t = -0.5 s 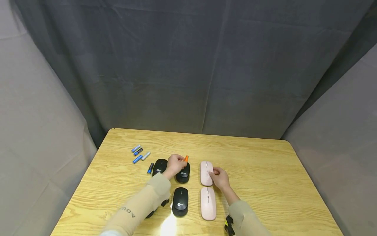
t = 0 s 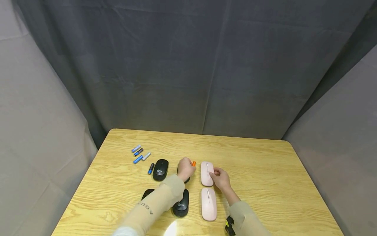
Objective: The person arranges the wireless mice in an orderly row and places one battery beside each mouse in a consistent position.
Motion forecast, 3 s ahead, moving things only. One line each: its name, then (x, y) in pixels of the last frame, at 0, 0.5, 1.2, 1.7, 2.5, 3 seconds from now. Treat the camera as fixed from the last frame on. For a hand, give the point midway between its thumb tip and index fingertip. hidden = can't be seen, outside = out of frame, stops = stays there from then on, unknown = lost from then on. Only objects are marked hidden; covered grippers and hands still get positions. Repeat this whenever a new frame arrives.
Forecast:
orange battery: (194, 165) hidden hidden hidden hidden (199, 173)
left hand: (199, 167) (202, 165) (205, 168) (206, 168) (204, 170) (192, 153)

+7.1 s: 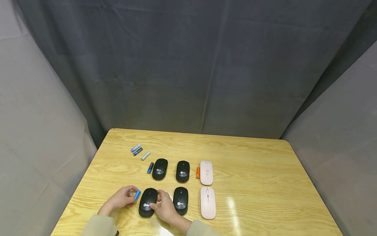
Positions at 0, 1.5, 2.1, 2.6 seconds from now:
left hand: (145, 193) (147, 193) (145, 167) (151, 153)
right hand: (160, 195) (160, 195) (164, 191) (189, 185)

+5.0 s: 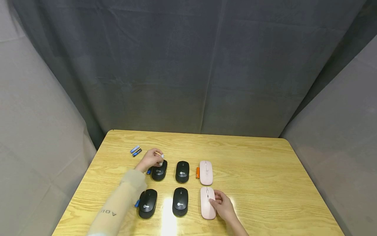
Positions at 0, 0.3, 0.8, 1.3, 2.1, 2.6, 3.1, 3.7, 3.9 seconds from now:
pale blue-white battery: (161, 159) (178, 168) (192, 190) (196, 193) hidden hidden hidden (196, 200) (196, 200)
left hand: (169, 156) (185, 165) (197, 186) (201, 192) (204, 194) (204, 194) (204, 190) (188, 165) (177, 155)
right hand: (217, 192) (217, 193) (217, 192) (217, 192) (217, 193) (217, 193) (218, 193) (218, 188) (216, 184)

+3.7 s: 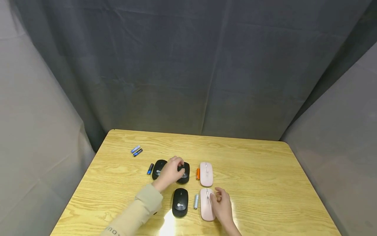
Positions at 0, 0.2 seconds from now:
left hand: (189, 166) (177, 156)

